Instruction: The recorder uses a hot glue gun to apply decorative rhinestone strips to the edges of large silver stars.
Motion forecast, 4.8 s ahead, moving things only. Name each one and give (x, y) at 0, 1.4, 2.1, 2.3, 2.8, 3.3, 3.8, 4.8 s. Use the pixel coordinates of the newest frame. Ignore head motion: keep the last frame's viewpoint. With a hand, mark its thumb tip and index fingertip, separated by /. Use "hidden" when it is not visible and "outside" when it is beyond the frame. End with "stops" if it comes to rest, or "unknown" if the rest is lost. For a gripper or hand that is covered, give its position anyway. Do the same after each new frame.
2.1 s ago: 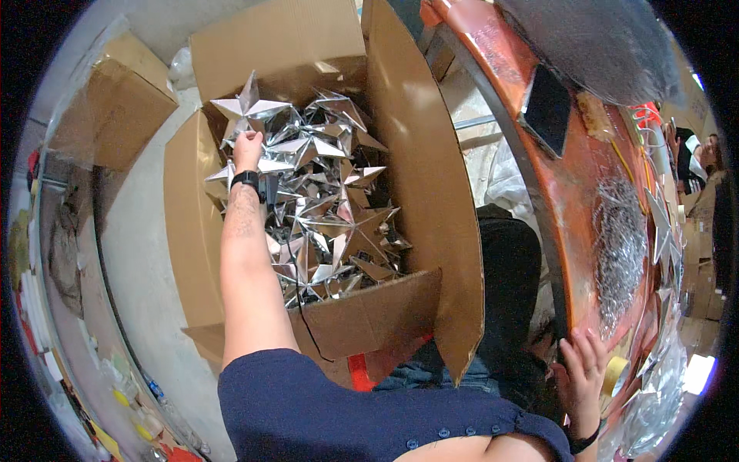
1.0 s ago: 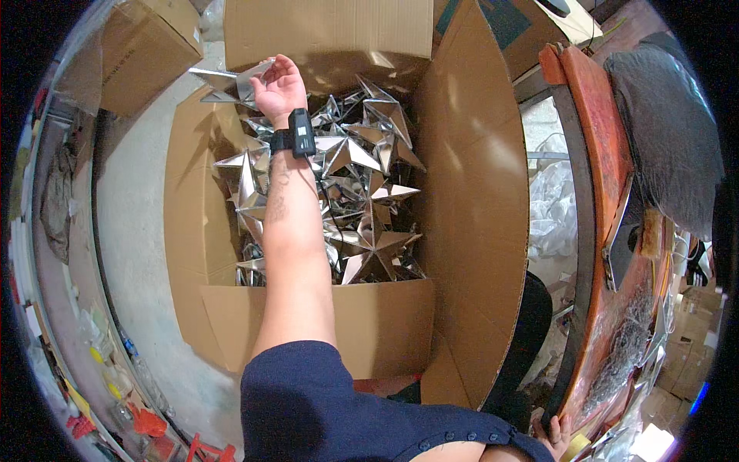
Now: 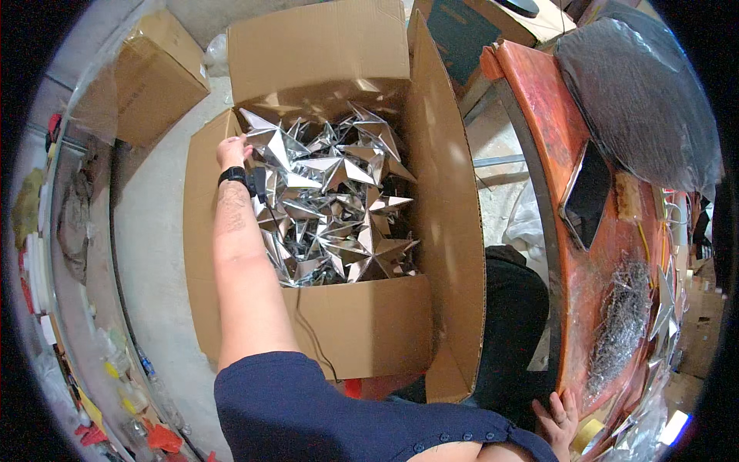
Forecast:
silver faceted star: (271, 137) (256, 113) hidden hidden hidden hidden hidden hidden
open cardboard box of silver stars: (329, 208) (329, 208) (348, 206) (358, 233) (375, 259) (427, 128) (380, 291) (494, 370)
left hand: (243, 133)/(242, 136) (233, 115)/(226, 96) (354, 259)/(346, 271) (352, 282)/(343, 285) (350, 355)/(337, 351) (346, 363)/(333, 360) (372, 366)/(360, 361) (459, 427)/(453, 409)
right hand: (541, 421)/(536, 411) (535, 421)/(532, 413) (539, 444)/(549, 428) outside unknown

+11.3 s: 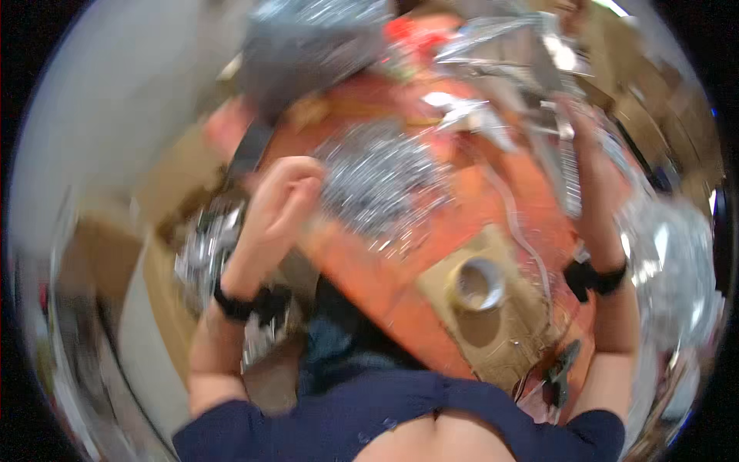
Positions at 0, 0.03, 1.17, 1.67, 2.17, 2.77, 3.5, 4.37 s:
open cardboard box of silver stars: (208, 271) (208, 271) (218, 293) (216, 310) (218, 297) (238, 275) (204, 299) (197, 321)
large silver star with rhinestone edges: (471, 115) (471, 115) (471, 115) (477, 82) (204, 262) hidden hidden hidden
bunch of large silver stars with rhinestone edges: hidden hidden hidden hidden hidden (600, 239) (645, 194) (216, 270)
left hand: (302, 192)/(306, 179) (313, 211)/(311, 201) (316, 373)/(312, 344) (318, 370)/(313, 346) (311, 371)/(307, 345) (287, 360)/(289, 345) (294, 358)/(283, 318) (320, 368)/(315, 345)
right hand: (557, 146)/(560, 98) (560, 147)/(559, 100) (473, 118)/(462, 83) (505, 100)/(495, 86) (260, 250)/(236, 218) (595, 219)/(613, 204) (636, 212)/(640, 201) (187, 230)/(204, 209)

